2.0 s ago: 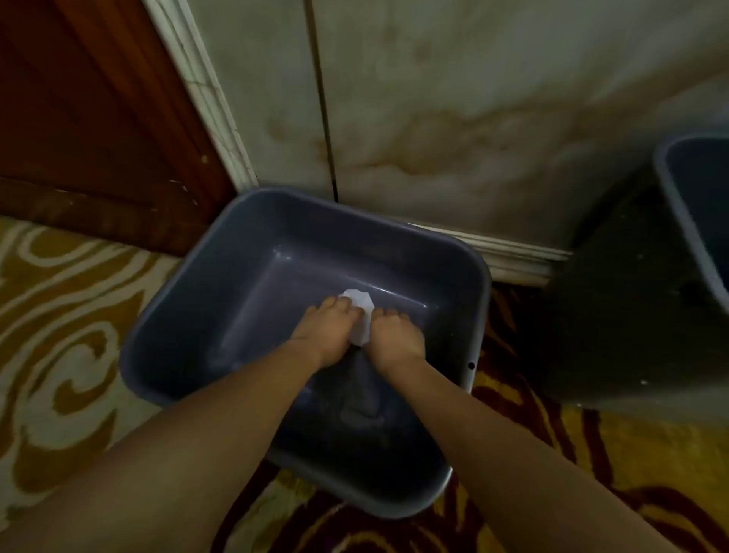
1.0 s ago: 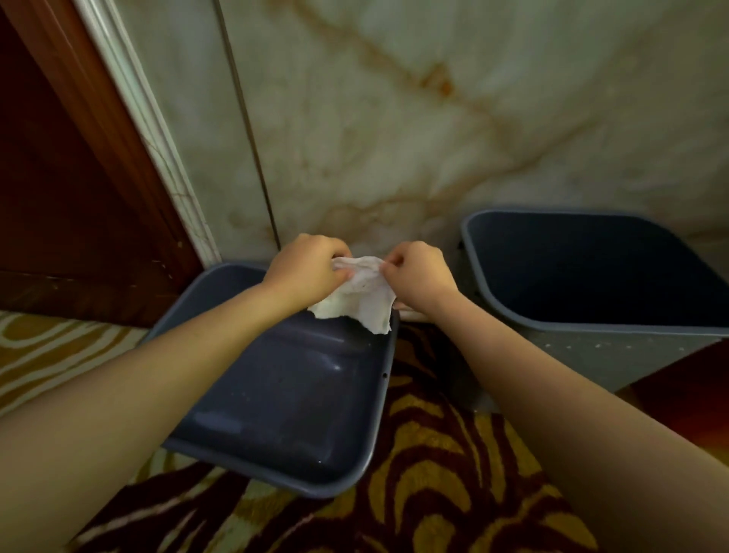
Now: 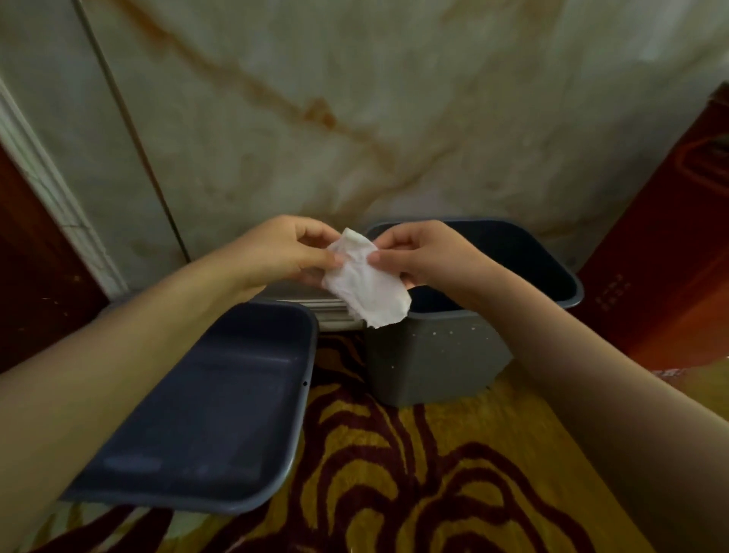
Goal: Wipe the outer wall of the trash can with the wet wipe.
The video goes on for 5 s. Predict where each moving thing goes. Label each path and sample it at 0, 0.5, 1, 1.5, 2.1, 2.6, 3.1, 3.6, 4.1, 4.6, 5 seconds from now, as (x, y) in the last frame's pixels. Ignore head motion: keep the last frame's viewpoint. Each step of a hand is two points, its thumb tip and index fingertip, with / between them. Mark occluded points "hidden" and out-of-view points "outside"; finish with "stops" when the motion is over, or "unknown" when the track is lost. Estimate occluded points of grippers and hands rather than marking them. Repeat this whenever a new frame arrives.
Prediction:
white wet wipe: (367, 282) (535, 279) (619, 262) (487, 290) (480, 300) (479, 293) (394, 324) (412, 313) (412, 313) (393, 360) (457, 321)
gray plastic trash can: (456, 317) (435, 316) (456, 375) (449, 415) (459, 409) (448, 416) (464, 416) (466, 418) (467, 420) (467, 415) (462, 419)
left hand: (346, 261)/(357, 247) (452, 324)/(431, 333) (468, 269)/(437, 288) (432, 306)/(437, 324) (440, 301)/(440, 317) (408, 305)/(413, 317) (386, 294)/(410, 334) (386, 302)/(401, 335) (383, 293)/(403, 339) (377, 296)/(402, 344) (390, 299)/(405, 335)
right hand: (371, 257)/(368, 262) (548, 256)/(535, 261) (649, 244)/(632, 239) (494, 292)/(490, 302) (490, 313)/(487, 292) (484, 295)/(479, 292) (392, 345)/(392, 330) (411, 324)/(413, 315) (407, 324)/(409, 309) (408, 397)/(397, 373) (463, 333)/(462, 323)

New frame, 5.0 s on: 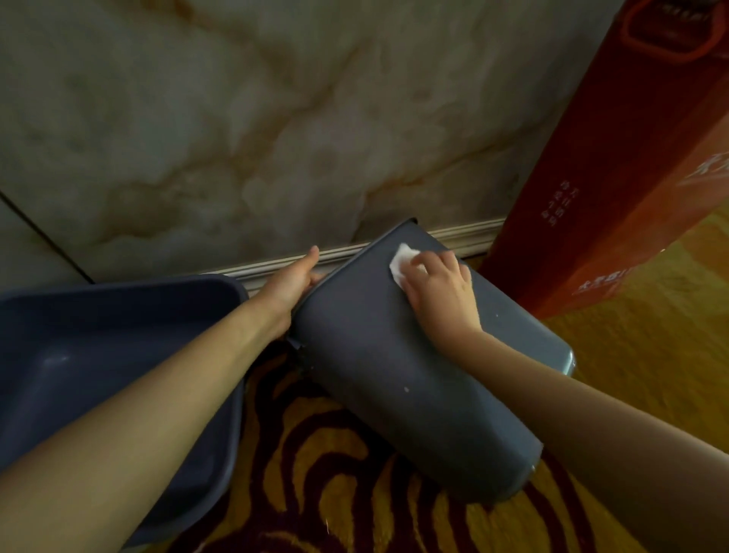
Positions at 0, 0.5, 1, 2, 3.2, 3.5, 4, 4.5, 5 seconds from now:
white wet wipe: (401, 261) (386, 204) (342, 273) (379, 263) (527, 286) (482, 262) (411, 227) (413, 251) (400, 260)
gray plastic trash can: (424, 359) (410, 332) (434, 323) (473, 343) (449, 330) (451, 334) (458, 336) stops
left hand: (322, 250)/(346, 287) (348, 218)/(347, 238) (343, 190)/(369, 246) (369, 242)/(392, 257) (367, 240)/(372, 266) (373, 235)/(381, 253) (381, 225)/(380, 264) (390, 222)/(380, 264) (379, 225)/(376, 268)
right hand: (409, 274)/(407, 262) (390, 213)/(382, 210) (362, 307)/(344, 278) (385, 274)/(385, 278) (542, 295)/(533, 296) (489, 270)/(483, 271) (420, 240)/(404, 233) (422, 253)/(412, 243) (406, 252)/(402, 245)

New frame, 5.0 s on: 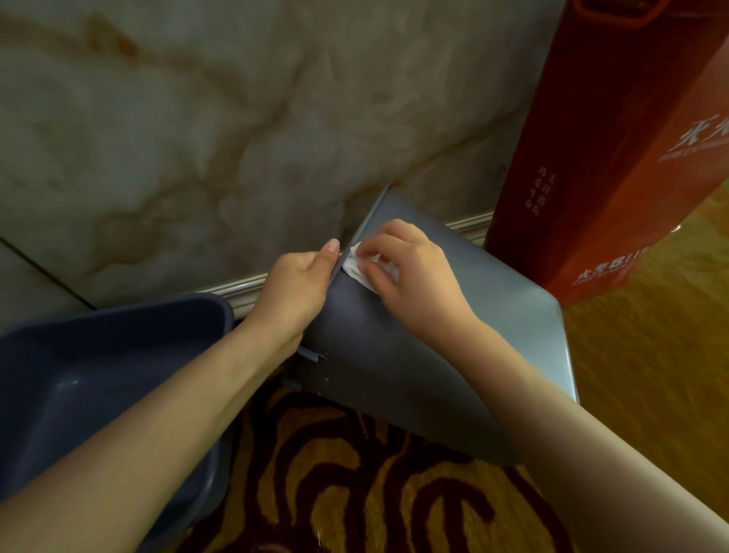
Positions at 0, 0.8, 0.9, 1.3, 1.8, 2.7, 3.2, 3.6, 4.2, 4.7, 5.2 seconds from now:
white wet wipe: (358, 267) (334, 343) (356, 367) (378, 245) (368, 367) (409, 315) (572, 341) (555, 335) (518, 297) (501, 295) (488, 273)
gray plastic trash can: (424, 342) (431, 331) (430, 330) (438, 338) (436, 338) (446, 327) (433, 326) (430, 322) (419, 314) (391, 310) (401, 319)
left hand: (333, 233)/(340, 277) (331, 238)/(336, 264) (327, 240)/(328, 263) (338, 237)/(345, 279) (333, 248)/(337, 273) (371, 253)/(356, 286) (357, 241)/(343, 271) (361, 250)/(343, 278) (332, 261)/(349, 269) (461, 165)/(444, 206) (454, 172)/(418, 205)
right hand: (362, 258)/(359, 251) (353, 346)/(341, 335) (369, 375)/(354, 362) (376, 242)/(377, 238) (379, 372)/(375, 370) (411, 321)/(412, 310) (571, 347)/(572, 346) (551, 341)/(548, 338) (524, 293)/(523, 285) (509, 283)/(508, 278) (488, 280)/(487, 275)

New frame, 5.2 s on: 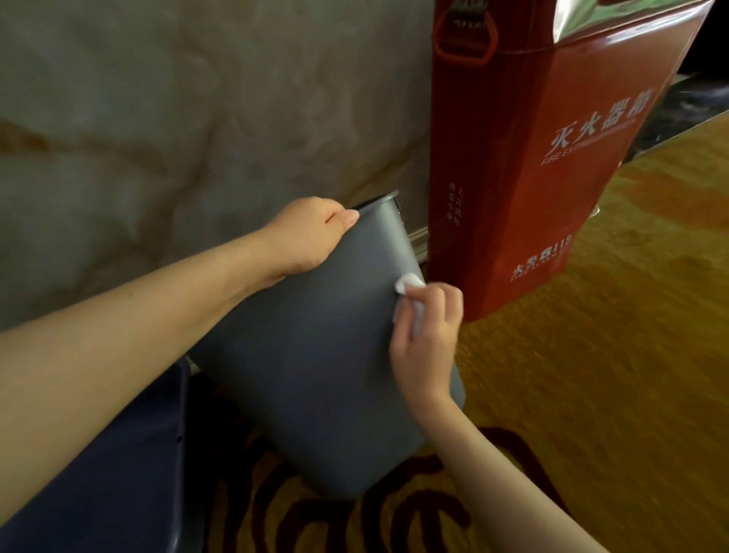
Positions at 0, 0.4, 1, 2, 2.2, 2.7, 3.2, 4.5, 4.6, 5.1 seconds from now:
white wet wipe: (409, 290) (457, 332) (320, 239) (450, 314) (459, 287) (462, 319) (454, 274) (336, 316) (326, 308) (217, 330)
gray plastic trash can: (333, 348) (303, 334) (298, 350) (308, 330) (327, 324) (324, 363) (332, 359) (333, 371) (332, 365) (325, 326)
left hand: (354, 206)/(332, 240) (265, 196)/(254, 238) (197, 259)/(229, 291) (199, 240)/(203, 294) (194, 299)/(218, 333) (166, 317)/(239, 317) (206, 288)/(235, 301) (216, 313)/(236, 313) (221, 303)/(236, 301) (201, 321)/(237, 310)
right hand: (410, 297)/(408, 291) (463, 328)/(462, 327) (330, 249)/(323, 238) (450, 319)/(454, 313) (464, 278)/(471, 272) (464, 311)/(459, 307) (459, 275)/(457, 265) (337, 318)/(323, 315) (324, 303)/(313, 297) (221, 341)/(215, 333)

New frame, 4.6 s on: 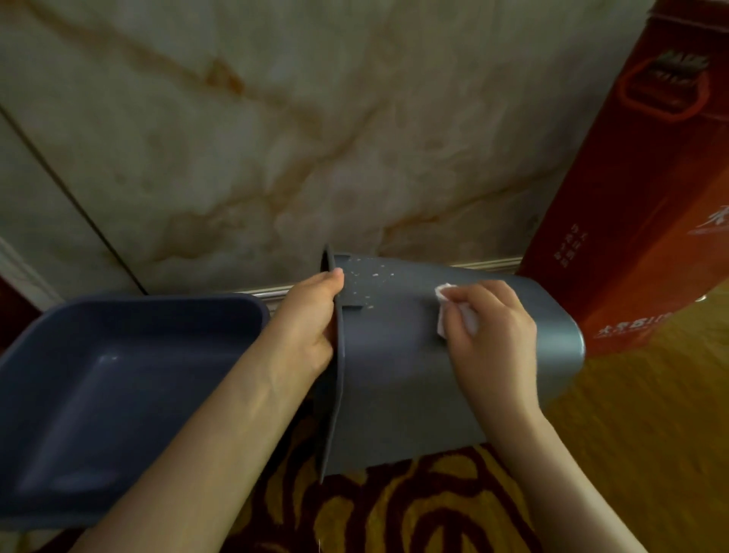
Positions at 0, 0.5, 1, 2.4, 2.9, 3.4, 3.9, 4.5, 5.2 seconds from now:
white wet wipe: (448, 306) (340, 293) (347, 312) (515, 285) (483, 299) (470, 296) (385, 324) (385, 314) (381, 302)
gray plastic trash can: (433, 359) (431, 321) (433, 325) (429, 332) (442, 354) (441, 356) (444, 353) (444, 356) (412, 336)
left hand: (346, 270)/(364, 273) (326, 280)/(351, 280) (330, 284)/(355, 284) (335, 299)/(368, 296) (334, 260)/(354, 258) (336, 262)/(354, 263) (333, 262)/(355, 262) (335, 264)/(356, 266) (364, 267)/(379, 289)
right hand: (448, 300)/(438, 291) (342, 304)/(335, 295) (359, 328)/(353, 307) (515, 285)/(509, 279) (483, 293)/(482, 285) (469, 302)/(467, 291) (384, 342)/(381, 328) (388, 329)/(386, 319) (381, 301)/(379, 290)

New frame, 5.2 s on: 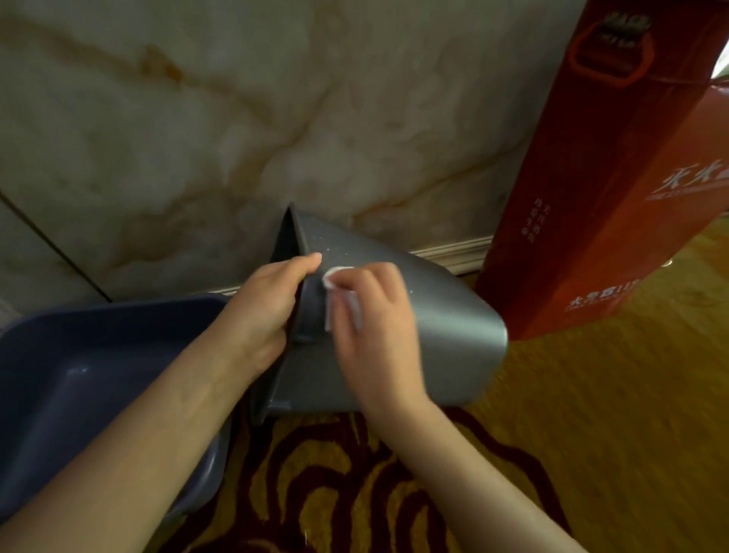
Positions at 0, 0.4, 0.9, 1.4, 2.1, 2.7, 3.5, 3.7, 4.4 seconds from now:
white wet wipe: (337, 291) (474, 329) (319, 287) (484, 331) (366, 266) (471, 332) (396, 215) (454, 257) (340, 282)
gray plastic trash can: (374, 323) (369, 322) (372, 323) (371, 319) (364, 329) (365, 323) (386, 336) (384, 338) (398, 327)
left hand: (321, 256)/(336, 277) (318, 281)/(330, 285) (306, 268)/(336, 287) (322, 295)/(333, 283) (309, 335)/(322, 300) (307, 302)/(318, 279) (324, 320)/(345, 281) (314, 323)/(332, 282) (327, 323)/(351, 287)
right hand: (338, 290)/(335, 278) (477, 324)/(476, 319) (315, 289)/(309, 282) (492, 324)/(490, 323) (369, 264)/(371, 269) (477, 324)/(474, 320) (395, 212)/(392, 203) (464, 258)/(460, 254) (344, 295)/(338, 287)

